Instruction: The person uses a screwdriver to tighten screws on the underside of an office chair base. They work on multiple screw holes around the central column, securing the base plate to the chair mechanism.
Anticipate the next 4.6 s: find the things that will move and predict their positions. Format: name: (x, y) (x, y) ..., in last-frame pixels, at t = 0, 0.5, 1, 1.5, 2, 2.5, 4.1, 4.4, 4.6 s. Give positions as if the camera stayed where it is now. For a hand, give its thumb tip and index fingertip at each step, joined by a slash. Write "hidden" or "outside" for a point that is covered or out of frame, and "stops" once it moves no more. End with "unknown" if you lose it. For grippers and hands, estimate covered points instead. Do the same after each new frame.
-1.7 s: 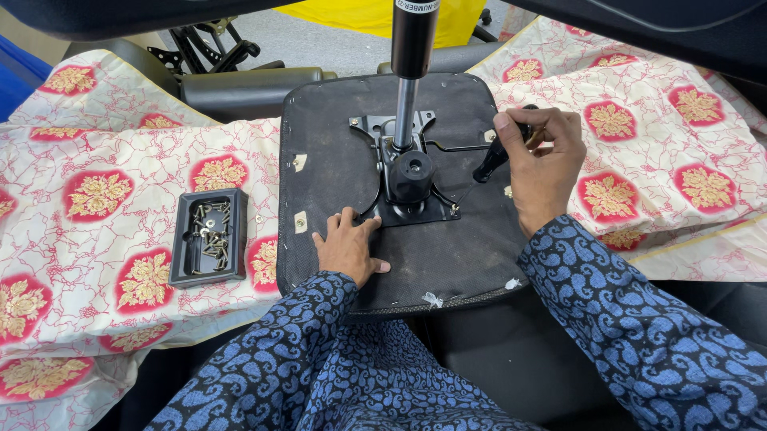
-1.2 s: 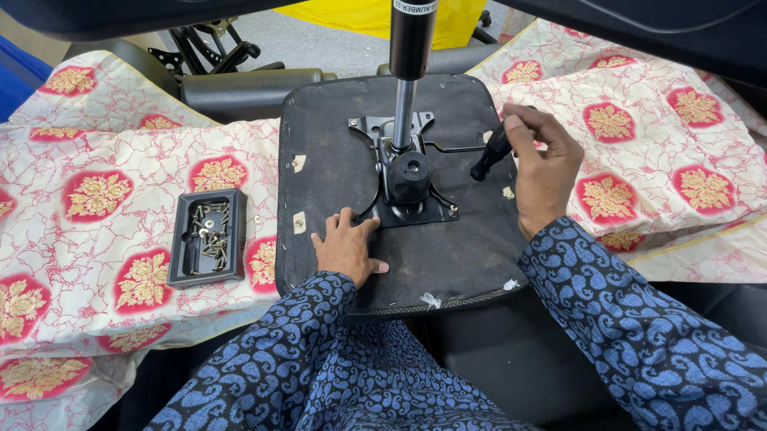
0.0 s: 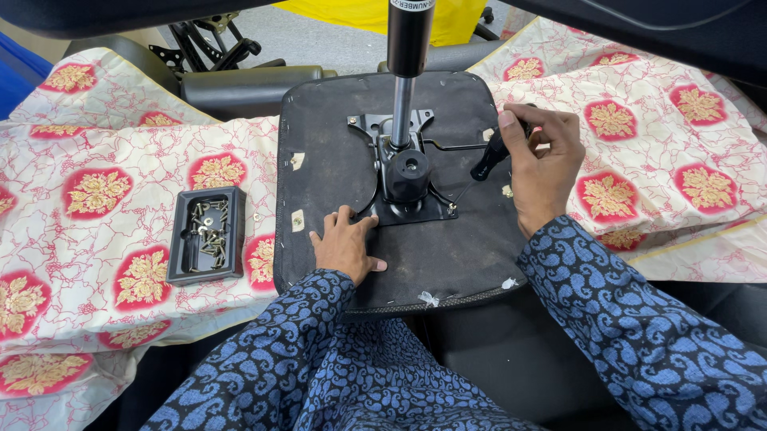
right hand: (504, 118)/(508, 107) (507, 118)/(507, 103) (508, 121)/(506, 105) (520, 123)/(513, 97) (512, 117)/(514, 95) (508, 120)/(512, 102) (511, 119)/(518, 108) (529, 124)/(525, 102) (506, 119)/(516, 114)

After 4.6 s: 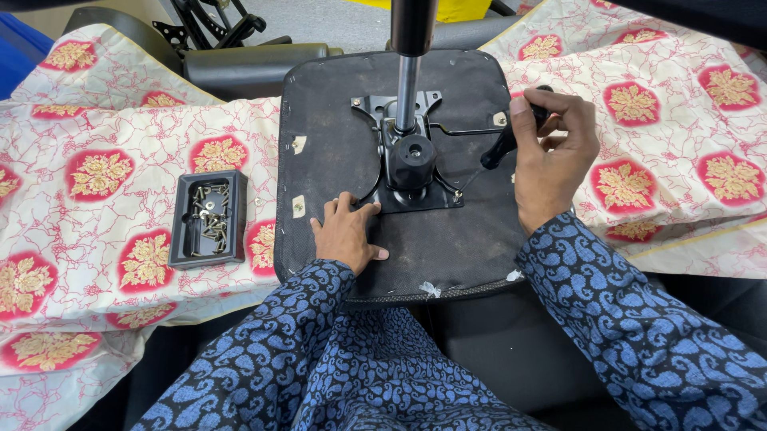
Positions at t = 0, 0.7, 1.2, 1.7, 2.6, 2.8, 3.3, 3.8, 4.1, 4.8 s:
black-handled screwdriver: (495, 154) (494, 155) (502, 161) (576, 141) (564, 169) stops
left hand: (384, 259)/(377, 207) (385, 260)/(378, 208) (385, 260)/(378, 208) (385, 261)/(377, 208) (385, 262)/(377, 208) (386, 262)/(378, 208) (408, 240)/(394, 216) (448, 265)/(453, 201) stops
right hand: (514, 103)/(525, 98) (510, 108)/(525, 88) (533, 115)/(544, 100) (644, 160)/(632, 155) (575, 204)/(585, 212) (590, 165)/(589, 169) (450, 201)/(463, 192) (460, 197)/(460, 185) (457, 196)/(457, 189) (466, 197)/(463, 187)

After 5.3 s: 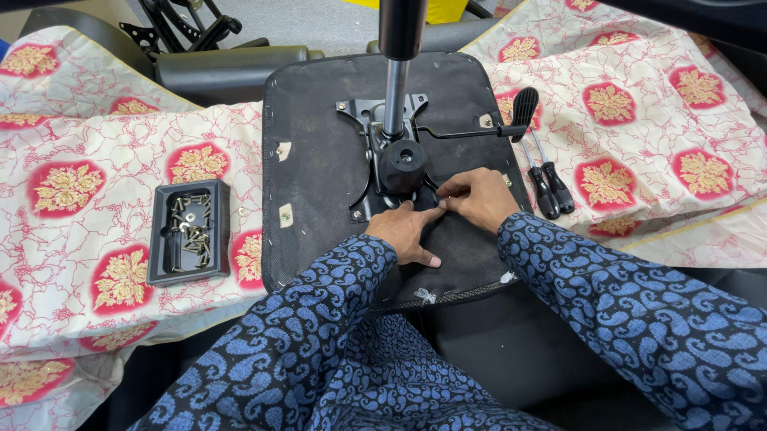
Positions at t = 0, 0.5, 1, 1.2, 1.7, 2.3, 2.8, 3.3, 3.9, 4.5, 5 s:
left hand: (438, 267)/(442, 208) (436, 269)/(443, 205) (436, 270)/(443, 205) (436, 270)/(444, 205) (435, 270)/(442, 205) (430, 219)/(424, 213) (311, 180)/(303, 184) (200, 236)/(193, 241) (196, 241)/(186, 247) (230, 194)/(223, 195) (380, 231)/(341, 177)
right hand: (446, 201)/(443, 191) (452, 201)/(447, 196) (455, 206)/(451, 199) (452, 203)/(452, 196) (460, 199)/(452, 188) (435, 212)/(431, 196) (434, 205)/(431, 208) (434, 209)/(431, 212) (434, 209)/(432, 212) (436, 208)/(433, 210) (540, 182)/(547, 180)

